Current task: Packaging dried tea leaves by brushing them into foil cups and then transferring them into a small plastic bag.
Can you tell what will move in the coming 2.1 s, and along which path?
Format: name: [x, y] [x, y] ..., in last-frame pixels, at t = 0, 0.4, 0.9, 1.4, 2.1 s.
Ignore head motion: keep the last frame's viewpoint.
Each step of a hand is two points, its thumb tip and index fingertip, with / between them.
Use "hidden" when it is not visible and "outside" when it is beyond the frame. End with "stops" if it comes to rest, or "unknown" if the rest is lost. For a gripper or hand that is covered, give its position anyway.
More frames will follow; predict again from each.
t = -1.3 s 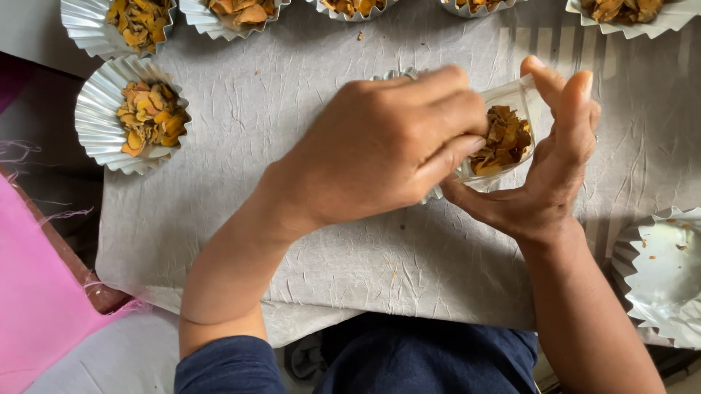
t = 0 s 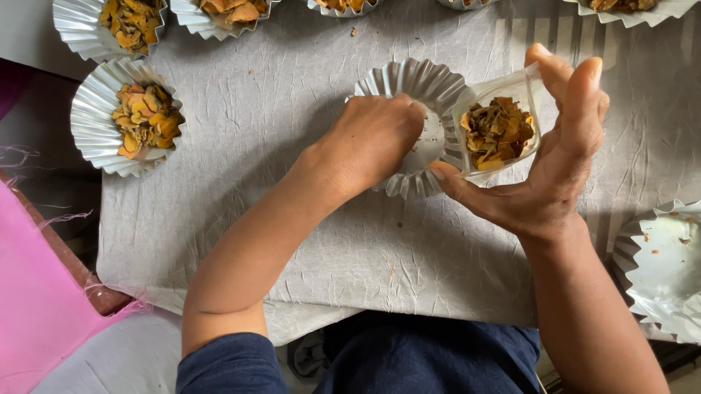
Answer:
small clear plastic bag of dried leaves: [498, 127] [502, 126] [523, 118] [515, 118] [515, 120]
left hand: [368, 125]/[393, 141] [369, 129]/[396, 139] [373, 125]/[390, 147] [370, 128]/[392, 144] [409, 138]/[411, 151]
right hand: [431, 163]/[595, 65] [432, 162]/[605, 66] [457, 154]/[648, 56] [442, 155]/[624, 63] [443, 153]/[611, 58]

